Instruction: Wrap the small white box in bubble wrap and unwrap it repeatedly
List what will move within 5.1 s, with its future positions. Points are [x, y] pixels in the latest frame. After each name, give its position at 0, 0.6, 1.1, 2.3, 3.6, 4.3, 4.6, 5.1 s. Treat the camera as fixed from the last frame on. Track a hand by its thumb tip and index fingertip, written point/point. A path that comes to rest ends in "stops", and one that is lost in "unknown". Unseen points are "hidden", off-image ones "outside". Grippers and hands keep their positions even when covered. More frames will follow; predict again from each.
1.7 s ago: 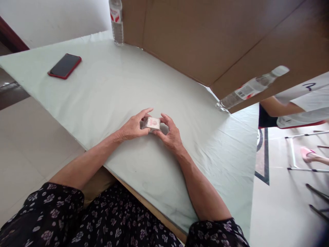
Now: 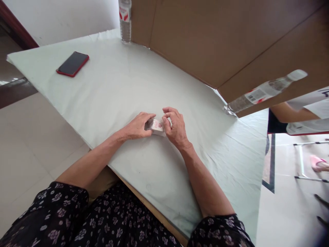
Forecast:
small white box with red logo: [158, 127] [155, 138] [150, 140] [155, 137] [159, 128] [159, 128] [159, 128] [191, 128]
clear bubble wrap sheet: [158, 127] [159, 128] [158, 129] [158, 128] [160, 118] [158, 128] [158, 128] [155, 127]
left hand: [150, 132]/[157, 118] [155, 127]/[156, 111] [152, 124]/[155, 122] [151, 124]/[144, 125] [139, 113]/[140, 111] [151, 121]/[154, 123] [152, 134]/[156, 119] [150, 141]/[156, 118]
right hand: [164, 118]/[162, 119] [170, 99]/[168, 103] [174, 96]/[173, 101] [169, 116]/[167, 122] [186, 111]/[187, 110] [167, 143]/[162, 138] [167, 136]/[166, 127] [188, 130]/[193, 121]

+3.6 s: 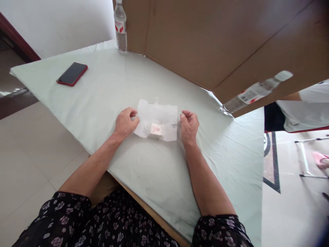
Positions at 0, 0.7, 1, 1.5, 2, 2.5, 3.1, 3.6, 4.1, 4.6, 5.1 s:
small white box with red logo: [156, 131] [156, 131] [156, 131] [188, 130] [191, 131] [191, 131] [190, 131] [154, 127] [154, 129] stops
clear bubble wrap sheet: [157, 121] [154, 131] [154, 131] [152, 130] [152, 128] stops
left hand: [136, 118]/[137, 115] [147, 124]/[151, 126] [150, 137]/[153, 122] [148, 144]/[153, 122] [146, 140]/[150, 120] [146, 135]/[147, 118] [143, 132]/[146, 117] [140, 133]/[146, 118] [139, 133]/[147, 119] [139, 132]/[146, 118] [142, 129]/[149, 119]
right hand: [181, 113]/[183, 112] [164, 146]/[159, 141] [164, 138]/[163, 130] [185, 132]/[189, 123] [155, 149]/[157, 129] [158, 152]/[159, 131] [188, 134]/[194, 123] [156, 132]/[154, 119] [155, 134]/[152, 122] [160, 143]/[158, 133] [156, 151]/[151, 151]

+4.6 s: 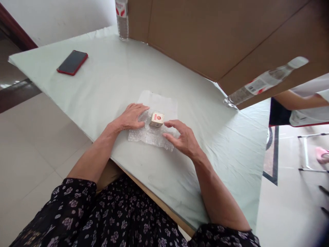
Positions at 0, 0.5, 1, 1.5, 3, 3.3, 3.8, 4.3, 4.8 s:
clear bubble wrap sheet: [154, 121] [154, 119] [155, 118] [158, 112] stops
left hand: [142, 123]/[150, 110] [145, 119]/[153, 110] [151, 124]/[156, 117] [153, 119]/[153, 120] [155, 118]/[151, 118] [155, 118]/[151, 118] [155, 117]/[152, 119] [149, 117]/[150, 114] [142, 114]/[139, 110]
right hand: [163, 133]/[161, 123] [159, 141]/[154, 142] [161, 139]/[157, 141] [158, 128]/[163, 121] [164, 117]/[165, 119] [164, 116]/[166, 118] [159, 123]/[156, 123] [158, 124]/[154, 124] [159, 123]/[151, 119]

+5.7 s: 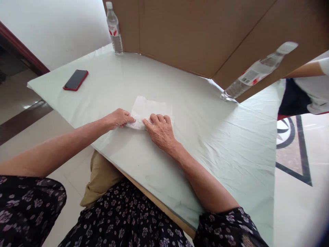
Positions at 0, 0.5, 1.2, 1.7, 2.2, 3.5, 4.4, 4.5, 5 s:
left hand: [135, 121]/[127, 122] [141, 122]/[140, 122] [141, 120]/[140, 119] [144, 117]/[142, 116] [147, 119]/[147, 119] [149, 123]/[152, 122] [152, 124]/[153, 124] [151, 124]/[154, 124] [149, 127]/[153, 116]
right hand: [151, 124]/[144, 121] [151, 124]/[146, 121] [152, 124]/[146, 122] [152, 126]/[145, 121] [153, 129]/[151, 129] [159, 122]/[170, 111] [154, 115]/[166, 105] [154, 116]/[166, 106] [154, 129]/[155, 108]

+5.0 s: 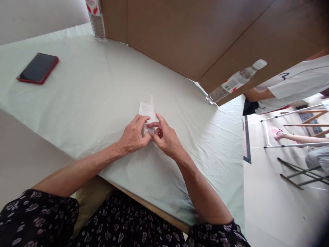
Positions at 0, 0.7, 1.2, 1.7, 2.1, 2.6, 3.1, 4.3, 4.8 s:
clear bubble wrap sheet: [148, 120] [147, 121] [148, 120] [147, 120] [148, 118] [151, 121] [148, 128] [149, 133] [148, 128]
left hand: [146, 132]/[150, 121] [148, 129]/[147, 129] [148, 128]/[152, 125] [148, 128]/[153, 125] [148, 128]/[153, 125] [148, 128]/[150, 124] [148, 128]/[142, 118] [146, 130]/[144, 129] [146, 133]/[148, 121]
right hand: [152, 135]/[152, 112] [156, 123]/[155, 108] [156, 119]/[154, 107] [147, 108]/[149, 107] [145, 107]/[148, 108] [148, 108]/[150, 111] [150, 127]/[146, 127] [148, 140]/[150, 119] [149, 130]/[152, 111]

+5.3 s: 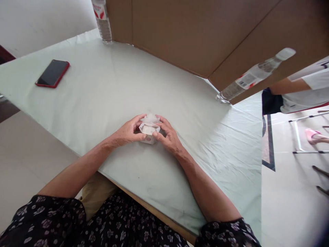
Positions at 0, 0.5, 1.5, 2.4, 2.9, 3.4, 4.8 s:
small white box with red logo: [149, 134] [149, 135] [147, 138] [148, 139] [146, 137] [146, 136] [147, 127]
clear bubble wrap sheet: [150, 130] [149, 131] [148, 135] [148, 137] [146, 137] [145, 136] [147, 127]
left hand: [148, 136]/[148, 115] [148, 138]/[149, 115] [149, 137]/[151, 130] [151, 136]/[152, 131] [150, 129]/[149, 131] [148, 127]/[150, 130] [142, 134]/[142, 111]
right hand: [152, 133]/[150, 125] [153, 131]/[153, 123] [150, 133]/[151, 126] [151, 121]/[152, 126] [149, 128]/[148, 131] [149, 132]/[145, 132] [147, 135]/[153, 113]

